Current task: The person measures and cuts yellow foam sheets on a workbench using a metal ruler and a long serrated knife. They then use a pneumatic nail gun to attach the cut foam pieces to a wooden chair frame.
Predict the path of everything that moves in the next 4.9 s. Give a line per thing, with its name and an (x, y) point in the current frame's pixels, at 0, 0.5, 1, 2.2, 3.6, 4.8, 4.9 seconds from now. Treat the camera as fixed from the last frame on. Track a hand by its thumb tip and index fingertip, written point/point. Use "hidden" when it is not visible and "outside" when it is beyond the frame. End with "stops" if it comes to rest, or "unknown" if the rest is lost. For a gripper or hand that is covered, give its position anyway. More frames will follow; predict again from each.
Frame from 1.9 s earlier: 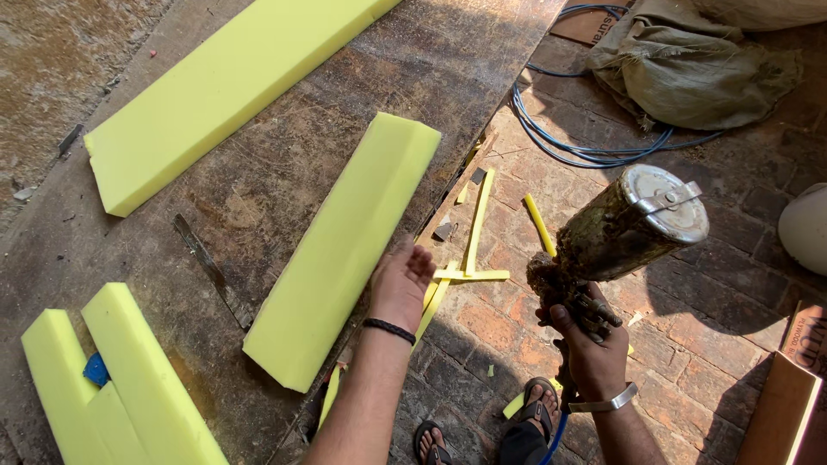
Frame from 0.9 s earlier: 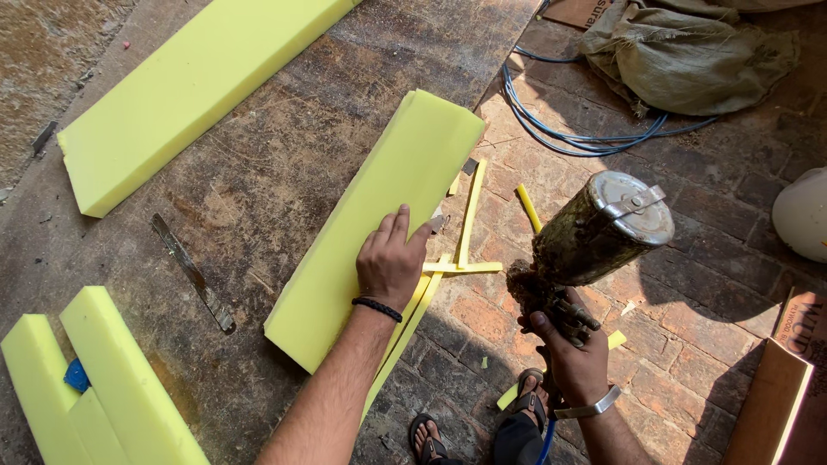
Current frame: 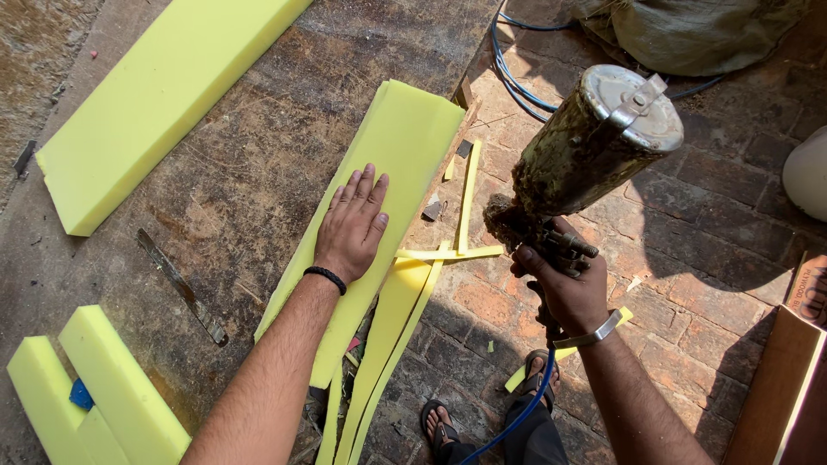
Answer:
metal glue spray gun: (575, 168) (609, 139) (547, 206) (461, 307) (594, 146) outside outside
short bevelled yellow foam slab: (362, 230) (361, 230) (372, 224) (363, 239) (365, 228) (357, 261) (357, 261)
left hand: (382, 213)/(382, 173) (381, 213)/(382, 173) (360, 223)/(374, 183) (341, 265)/(357, 235) (334, 264)/(334, 225) outside outside
right hand: (522, 252)/(536, 214) (544, 221)/(567, 182) (499, 289)/(514, 253) (434, 396)/(442, 355) (537, 239)/(562, 200) outside outside

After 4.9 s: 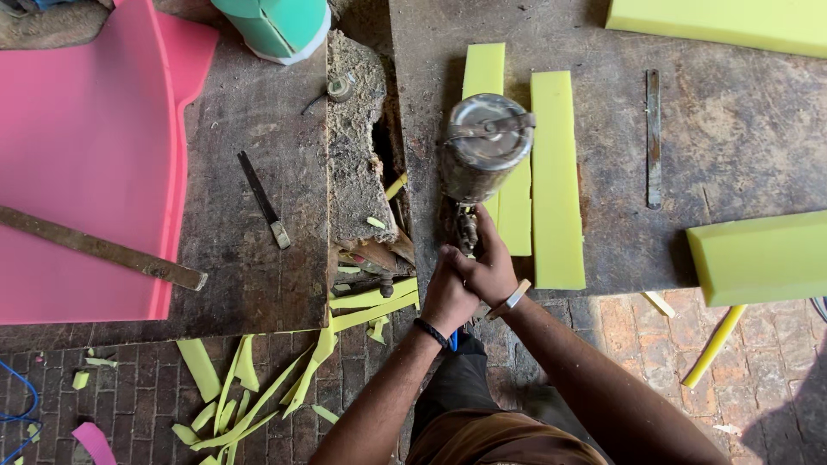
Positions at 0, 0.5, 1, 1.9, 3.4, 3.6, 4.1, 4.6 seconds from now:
metal glue spray gun: (478, 161) (408, 150) (243, 313) outside outside outside outside outside
left hand: (481, 275)/(469, 252) (443, 267)/(416, 228) (338, 411)/(332, 401) outside outside outside outside outside
right hand: (447, 252)/(479, 202) (403, 235)/(423, 190) (307, 343)/(281, 326) outside outside outside outside outside

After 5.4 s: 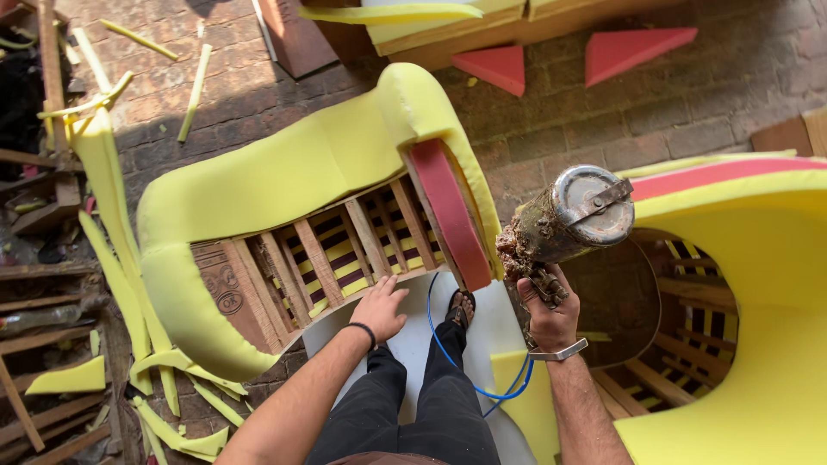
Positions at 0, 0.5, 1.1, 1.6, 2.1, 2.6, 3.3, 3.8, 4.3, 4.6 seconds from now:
metal glue spray gun: (556, 230) (213, 246) outside outside outside outside outside outside outside hidden
long hacksaw blade: hidden hidden outside outside outside outside outside outside outside (41, 256)
wooden chair frame padded with yellow foam: (317, 226) (342, 218) stops
left hand: (401, 320)/(404, 290) (258, 359)/(249, 336) outside outside outside outside outside outside outside outside
right hand: (522, 281)/(531, 257) (277, 286)/(279, 252) outside outside outside outside outside outside (1, 188)/(12, 182) (89, 311)/(92, 309)

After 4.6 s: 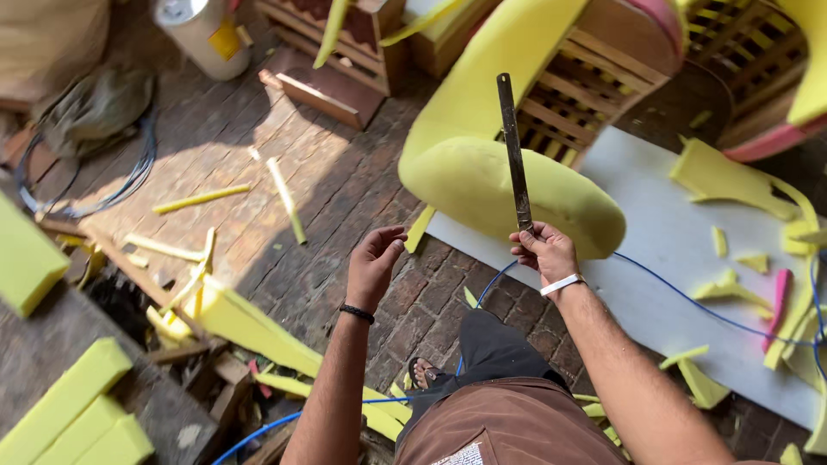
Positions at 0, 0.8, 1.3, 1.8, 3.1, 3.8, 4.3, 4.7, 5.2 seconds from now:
long hacksaw blade: (514, 155) (791, 116) (702, 65) (659, 44) (652, 40) (655, 53) (646, 57) (643, 57) (641, 44)
left hand: (399, 243)/(400, 231) (721, 164)/(715, 159) (632, 96)/(623, 93) (625, 18)/(621, 3) outside stops
right hand: (526, 233)/(525, 231) (751, 189)/(748, 186) (693, 120)/(688, 121) (650, 91)/(645, 93) (646, 77)/(642, 82) (653, 90)/(653, 91) (643, 87)/(636, 92) (639, 81)/(632, 85) (637, 85)/(630, 88)

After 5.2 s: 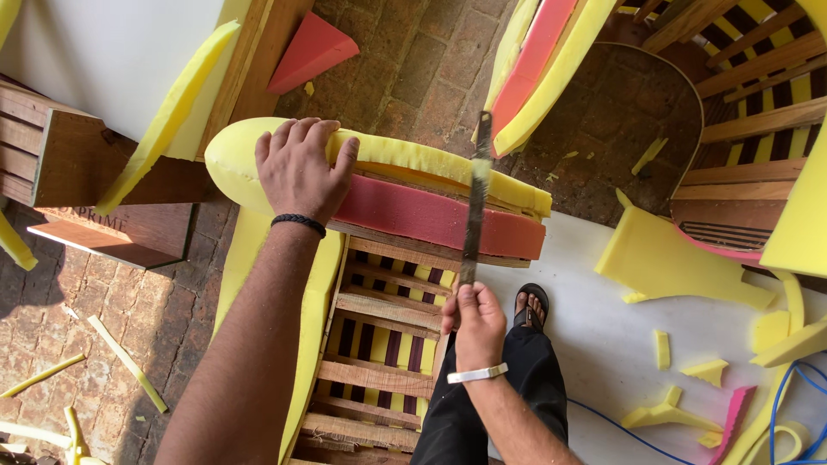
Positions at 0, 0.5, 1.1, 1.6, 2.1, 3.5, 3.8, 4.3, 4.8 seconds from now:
long hacksaw blade: (476, 200) (472, 231) (462, 215) (474, 199) (457, 217) (418, 173) (407, 175) (421, 205) (409, 168)
right hand: (465, 302)/(453, 306) (455, 296)/(445, 302) (447, 295)/(438, 299) (454, 292)/(444, 299) (446, 294)/(438, 296) (411, 273)/(401, 285) (406, 279)/(399, 283) (412, 283)/(406, 286) (401, 266)/(393, 279)

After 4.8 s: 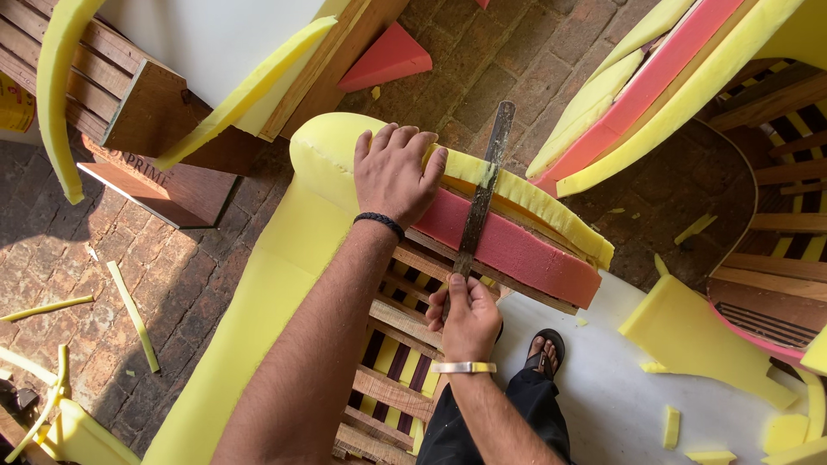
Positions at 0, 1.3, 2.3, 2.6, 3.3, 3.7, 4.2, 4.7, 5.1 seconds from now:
long hacksaw blade: (483, 191) (467, 179) (426, 199) (425, 197) (559, 278) (601, 307) (621, 306) (621, 301) (630, 309)
wooden chair frame padded with yellow foam: (372, 313) (372, 310) (371, 309) (374, 311) (370, 317) (370, 317) (370, 322) (365, 327) (354, 330)
left hand: (441, 150)/(430, 138) (412, 131)/(422, 122) (417, 137)/(420, 121) (431, 150)/(413, 113) (457, 228)/(457, 228) (526, 311)/(554, 300) (532, 219)/(519, 203) (534, 225)/(521, 194) (581, 285)/(584, 241)
right hand: (454, 285)/(441, 296) (436, 282)/(426, 288) (407, 285)/(398, 292) (411, 301)/(401, 305) (515, 365)/(506, 360) (570, 376)/(557, 378) (594, 377)/(581, 382) (599, 376)/(590, 384) (616, 387)/(605, 395)

